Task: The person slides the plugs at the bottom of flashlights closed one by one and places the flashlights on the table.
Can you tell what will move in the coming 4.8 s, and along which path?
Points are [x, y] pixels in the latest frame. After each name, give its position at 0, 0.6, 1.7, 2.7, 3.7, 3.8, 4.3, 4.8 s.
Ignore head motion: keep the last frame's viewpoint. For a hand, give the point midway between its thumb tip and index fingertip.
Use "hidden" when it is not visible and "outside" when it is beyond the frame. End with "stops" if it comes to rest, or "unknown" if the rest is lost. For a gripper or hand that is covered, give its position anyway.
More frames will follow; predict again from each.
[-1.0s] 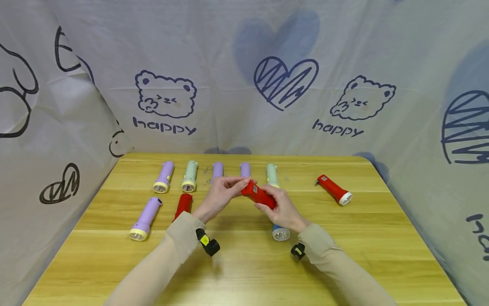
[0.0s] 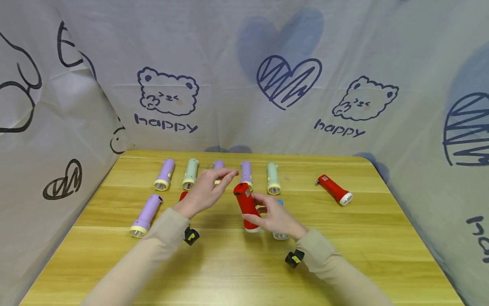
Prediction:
red flashlight with white head: [248, 208] [233, 203] [210, 206] [213, 213] hidden hidden [214, 212] [214, 212]
left hand: [236, 174] [221, 171] [194, 192] [195, 200] [246, 181] [254, 181] [288, 190] [302, 200]
right hand: [240, 205] [226, 200] [205, 204] [210, 207] [269, 178] [277, 178] [309, 181] [316, 184]

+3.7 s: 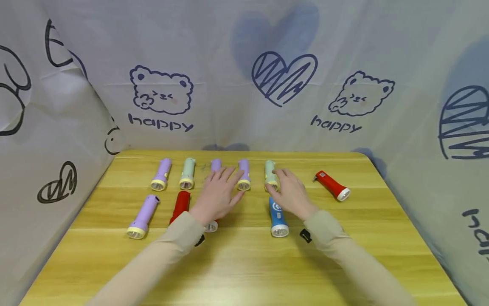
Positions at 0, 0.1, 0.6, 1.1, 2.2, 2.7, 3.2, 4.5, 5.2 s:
red flashlight with white head: [333, 185] [333, 185] [333, 185] [332, 185] [321, 198] [310, 198] [286, 195] [258, 193] [256, 190]
left hand: [242, 180] [251, 179] [285, 188] [300, 197] [295, 203] [281, 203] [254, 192] [243, 175] [242, 176]
right hand: [266, 176] [274, 176] [307, 178] [314, 181] [310, 194] [301, 196] [277, 193] [249, 191] [248, 189]

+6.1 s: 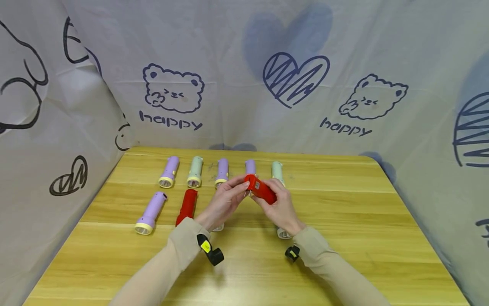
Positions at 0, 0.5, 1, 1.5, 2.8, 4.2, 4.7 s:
red flashlight with white head: [263, 191] [262, 195] [261, 193] [261, 192] [253, 197] [250, 210] [251, 211]
left hand: [248, 179] [248, 178] [247, 178] [247, 176] [242, 164] [235, 195] [236, 204]
right hand: [252, 188] [252, 191] [251, 192] [252, 191] [247, 198] [246, 208] [247, 208]

